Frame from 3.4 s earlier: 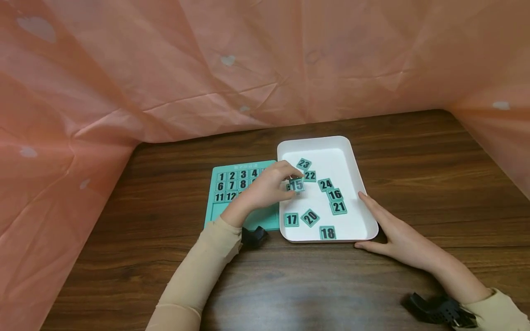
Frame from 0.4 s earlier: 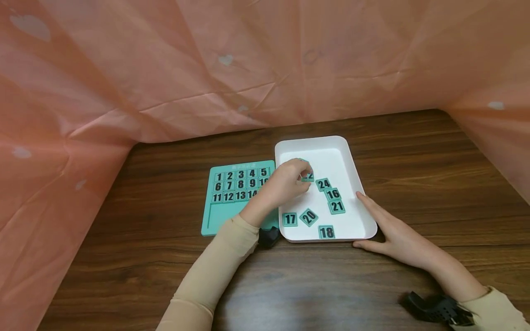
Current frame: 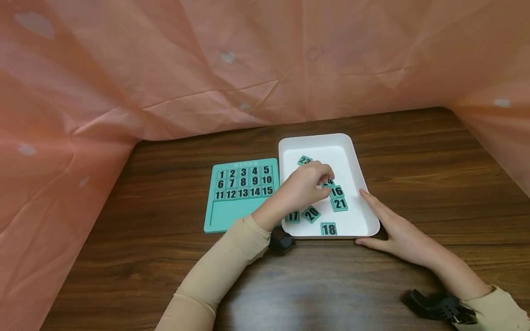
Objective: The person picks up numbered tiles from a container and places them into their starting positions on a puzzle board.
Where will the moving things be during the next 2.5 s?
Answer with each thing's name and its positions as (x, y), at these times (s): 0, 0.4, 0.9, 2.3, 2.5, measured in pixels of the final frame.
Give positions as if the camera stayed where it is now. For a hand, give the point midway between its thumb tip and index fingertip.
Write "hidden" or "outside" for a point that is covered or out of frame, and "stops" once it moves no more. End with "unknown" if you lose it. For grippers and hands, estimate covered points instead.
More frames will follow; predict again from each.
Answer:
teal number 16 tile: (337, 191) (337, 192) (336, 192) (337, 189) (334, 178)
left hand: (336, 185) (353, 183) (341, 188) (343, 189) (339, 180)

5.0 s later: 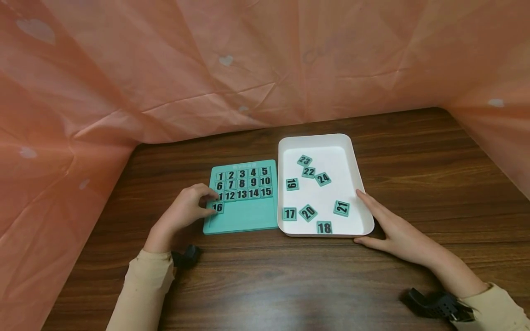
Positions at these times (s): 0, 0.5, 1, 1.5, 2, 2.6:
left hand: (223, 206) (236, 195) (275, 199) (302, 209) (301, 214) unknown

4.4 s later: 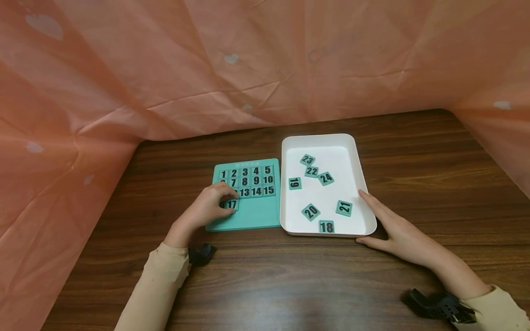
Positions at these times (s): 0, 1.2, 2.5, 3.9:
left hand: (242, 205) (241, 205) (336, 227) unknown

